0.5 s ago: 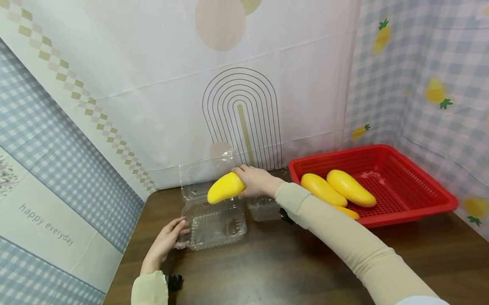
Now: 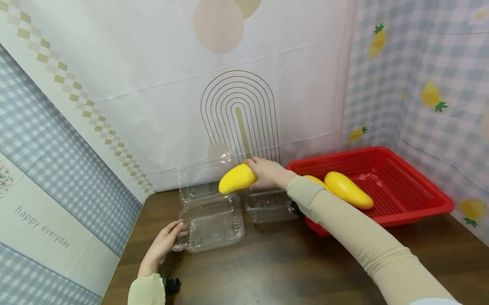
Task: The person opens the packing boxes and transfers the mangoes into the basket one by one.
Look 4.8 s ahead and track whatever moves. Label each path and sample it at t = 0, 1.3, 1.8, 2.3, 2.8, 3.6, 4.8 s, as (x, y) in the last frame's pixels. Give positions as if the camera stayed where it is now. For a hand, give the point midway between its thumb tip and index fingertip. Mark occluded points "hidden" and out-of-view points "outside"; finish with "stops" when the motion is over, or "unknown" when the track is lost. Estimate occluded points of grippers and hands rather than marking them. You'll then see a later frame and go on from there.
yellow mango: (238, 179) (289, 164) (301, 162) (324, 158) (349, 156) (375, 163) hidden
right hand: (248, 175) (300, 162) (313, 160) (336, 157) (362, 156) (388, 166) unknown

